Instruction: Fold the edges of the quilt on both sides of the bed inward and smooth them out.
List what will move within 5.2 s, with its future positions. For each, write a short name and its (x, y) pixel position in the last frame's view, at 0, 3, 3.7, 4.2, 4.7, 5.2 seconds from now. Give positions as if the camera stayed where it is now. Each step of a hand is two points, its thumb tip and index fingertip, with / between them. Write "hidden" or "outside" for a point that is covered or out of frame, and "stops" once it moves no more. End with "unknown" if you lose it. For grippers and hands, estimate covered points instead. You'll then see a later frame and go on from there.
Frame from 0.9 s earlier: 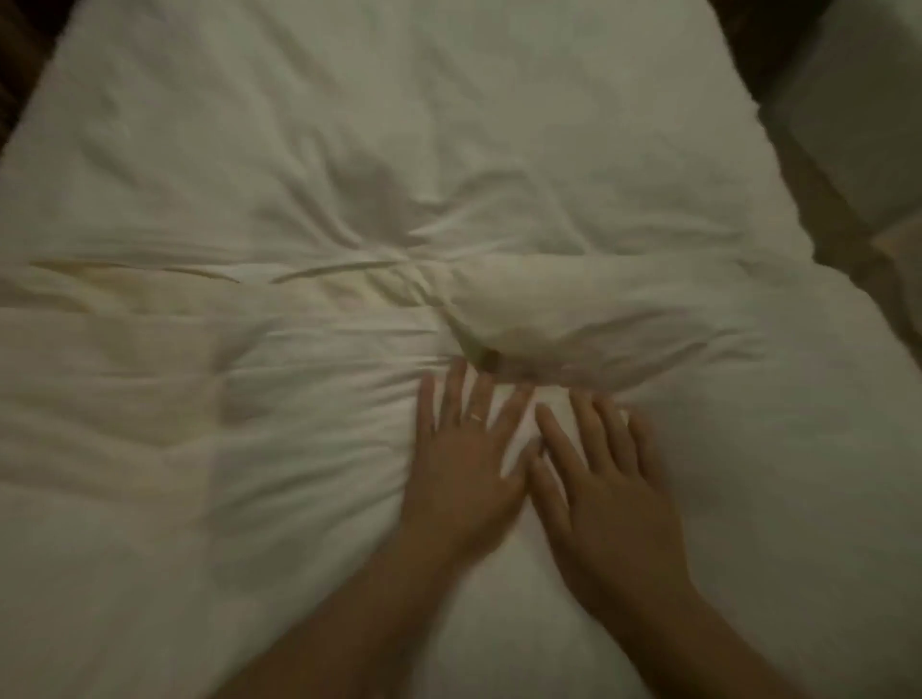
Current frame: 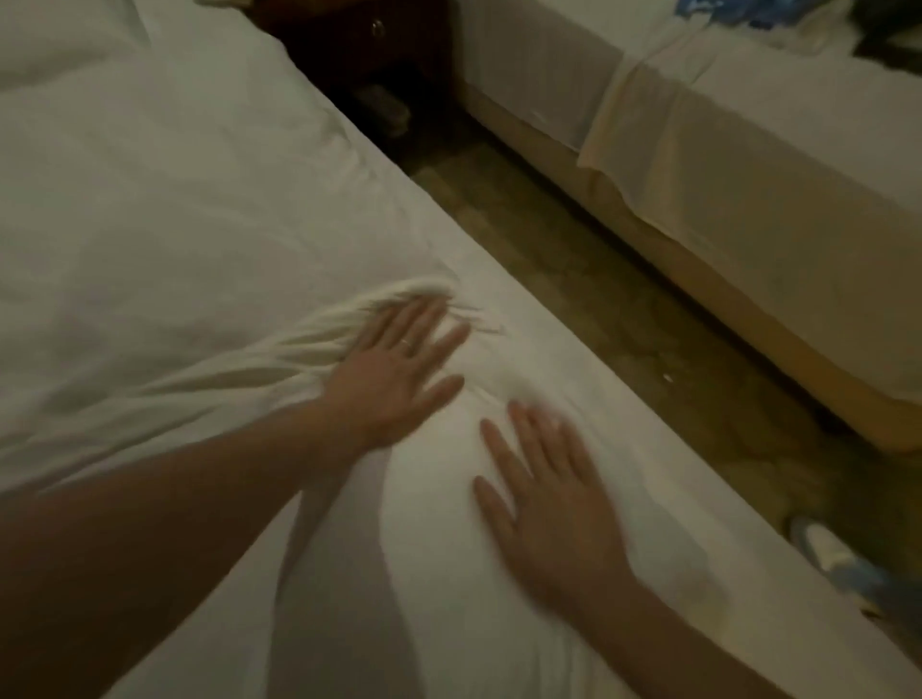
white quilt: (288, 461) hidden outside outside (20, 347) outside

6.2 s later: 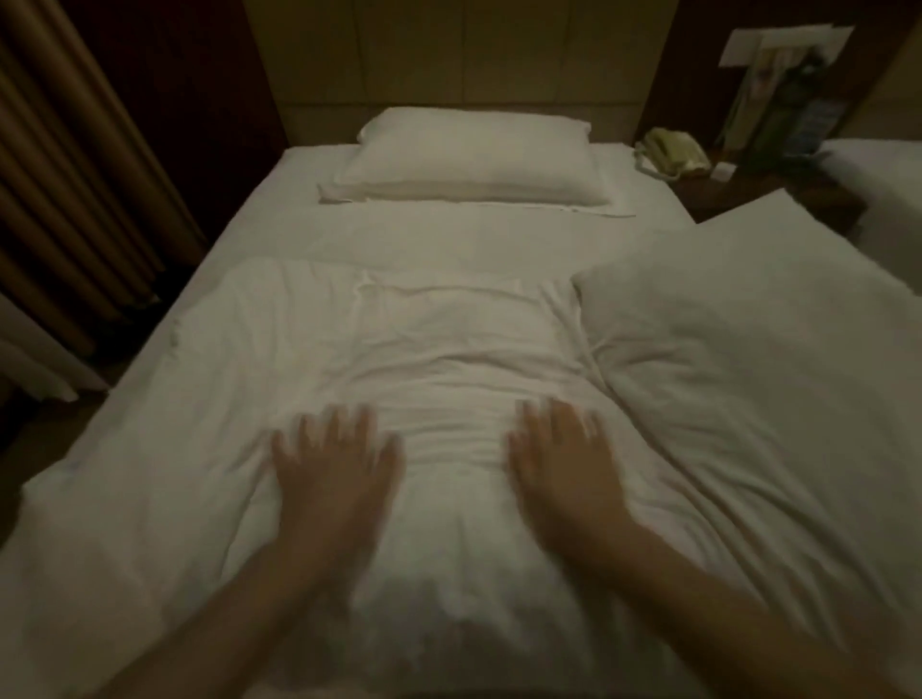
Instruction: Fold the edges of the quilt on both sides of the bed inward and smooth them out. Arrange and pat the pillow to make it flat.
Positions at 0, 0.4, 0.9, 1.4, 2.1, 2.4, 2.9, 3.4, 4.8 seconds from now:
white quilt: (468, 447) (495, 432) (388, 509) stops
left hand: (385, 443)/(367, 407) (348, 537)/(323, 484) unknown
right hand: (513, 435)/(521, 416) (669, 556)/(659, 474) unknown

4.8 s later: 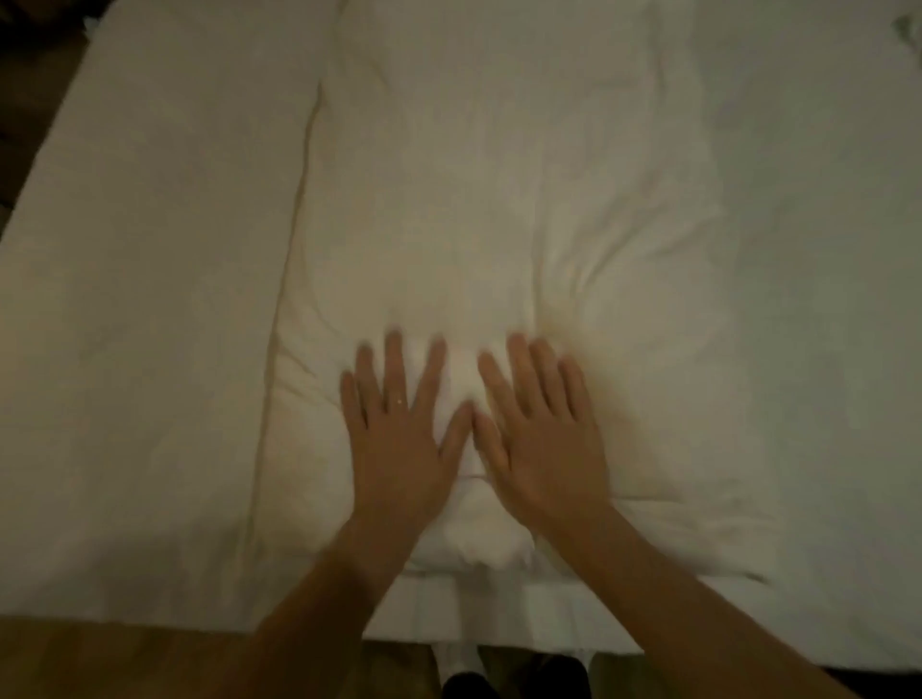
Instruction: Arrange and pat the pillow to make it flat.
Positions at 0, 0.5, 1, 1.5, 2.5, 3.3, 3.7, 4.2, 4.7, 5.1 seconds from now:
left hand: (460, 397)/(428, 341) (450, 273)/(430, 226) (458, 29)/outside outside (475, 1)/outside (468, 91)/(460, 66) (437, 79)/(413, 57) (445, 187)/(434, 148) (461, 318)/(453, 274) (418, 316)/(410, 274)
right hand: (484, 412)/(492, 358) (503, 275)/(512, 231) (476, 31)/outside outside outside (481, 84)/(482, 65) (595, 87)/(620, 76) (550, 182)/(562, 161) (453, 285)/(456, 251) (601, 323)/(615, 289)

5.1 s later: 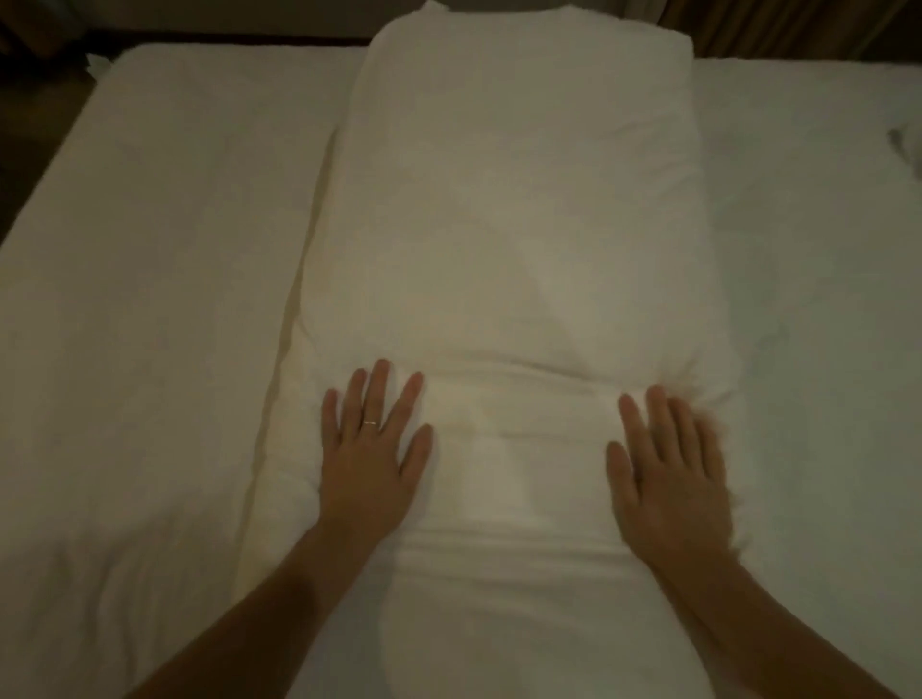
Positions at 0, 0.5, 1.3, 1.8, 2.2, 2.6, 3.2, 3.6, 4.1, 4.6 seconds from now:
white pillow: (909, 147) (909, 147) (909, 147) (909, 147) (909, 147) (909, 147) (909, 147) (909, 147) outside outside
left hand: (424, 433)/(417, 384) (435, 598)/(438, 535) (388, 556)/(380, 494) (522, 447)/(507, 392) (604, 520)/(544, 452) (811, 499)/(766, 335) unknown
right hand: (619, 452)/(632, 410) (473, 599)/(483, 534) (618, 572)/(636, 507) (644, 459)/(667, 412) (685, 513)/(759, 474) outside unknown

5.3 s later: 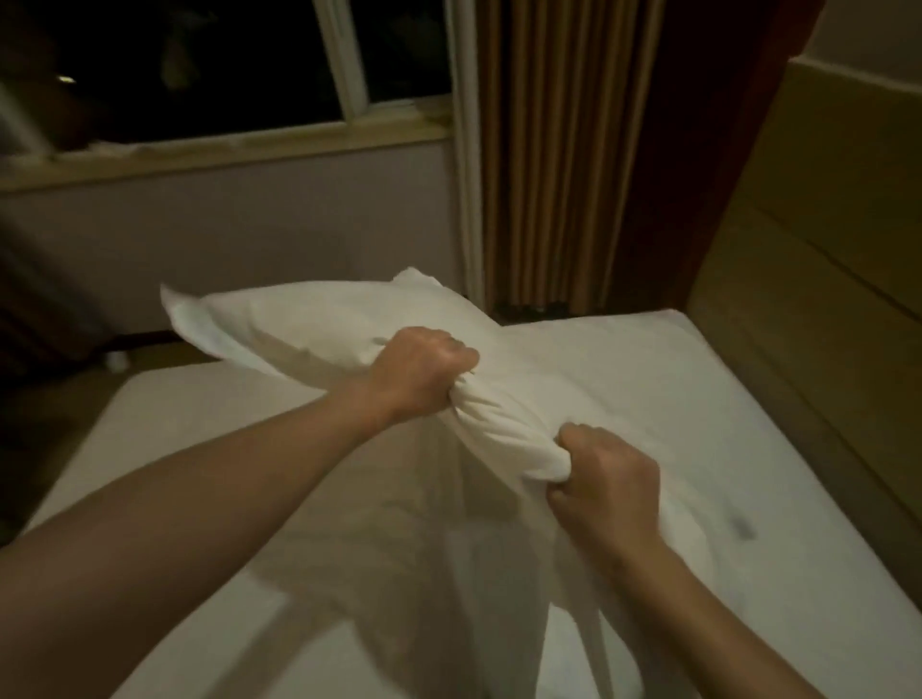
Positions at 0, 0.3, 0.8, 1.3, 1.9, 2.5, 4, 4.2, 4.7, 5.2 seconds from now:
white pillow: (490, 396) (245, 435) (48, 474) (225, 526) (269, 468) (311, 436) (314, 486) (320, 497) (304, 517) (297, 520)
left hand: (438, 393)/(446, 383) (199, 433)/(189, 416) (3, 462)/(5, 447) (287, 513)/(289, 494) (211, 457)/(194, 469) (297, 375)/(287, 354) (291, 515)/(285, 488) (287, 514)/(282, 490) (261, 608)/(260, 572) (269, 635)/(272, 595)
right hand: (564, 473)/(571, 469) (350, 412)/(365, 407) (111, 354)/(134, 364) (341, 460)/(325, 447) (317, 398)/(327, 390) (302, 374)/(318, 353) (326, 506)/(340, 480) (357, 499)/(378, 478) (321, 598)/(331, 562) (276, 642)/(288, 596)

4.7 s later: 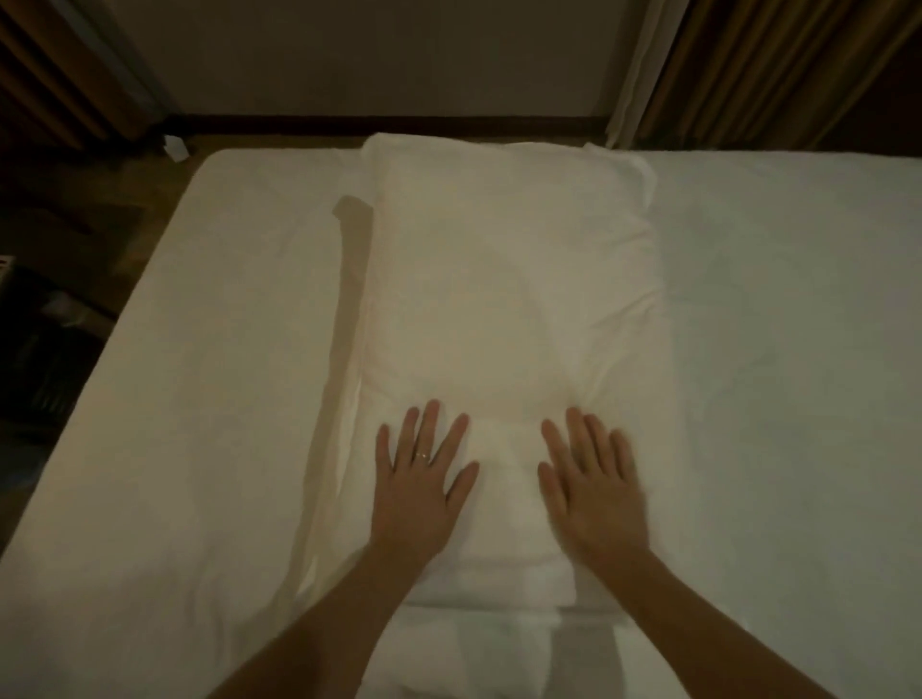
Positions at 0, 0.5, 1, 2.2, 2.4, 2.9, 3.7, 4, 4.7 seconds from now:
white quilt: (475, 656) (475, 656) hidden hidden hidden hidden hidden hidden (745, 287)
white pillow: (511, 360) (511, 364) (507, 373) (512, 334) (516, 347) (524, 373) (559, 314) (564, 309) (633, 296)
left hand: (467, 466)/(458, 421) (494, 505)/(489, 456) (431, 421)/(412, 400) (440, 320)/(409, 294) (447, 352)/(378, 336) (432, 367)/(395, 342) (662, 323)/(662, 320) (660, 338)/(650, 339) (694, 328)/(646, 318)
right hand: (548, 470)/(554, 426) (495, 512)/(503, 459) (574, 453)/(584, 421) (599, 331)/(623, 304) (593, 350)/(637, 321) (634, 399)/(685, 402) (633, 432)/(675, 444) (632, 426)/(665, 449) unknown

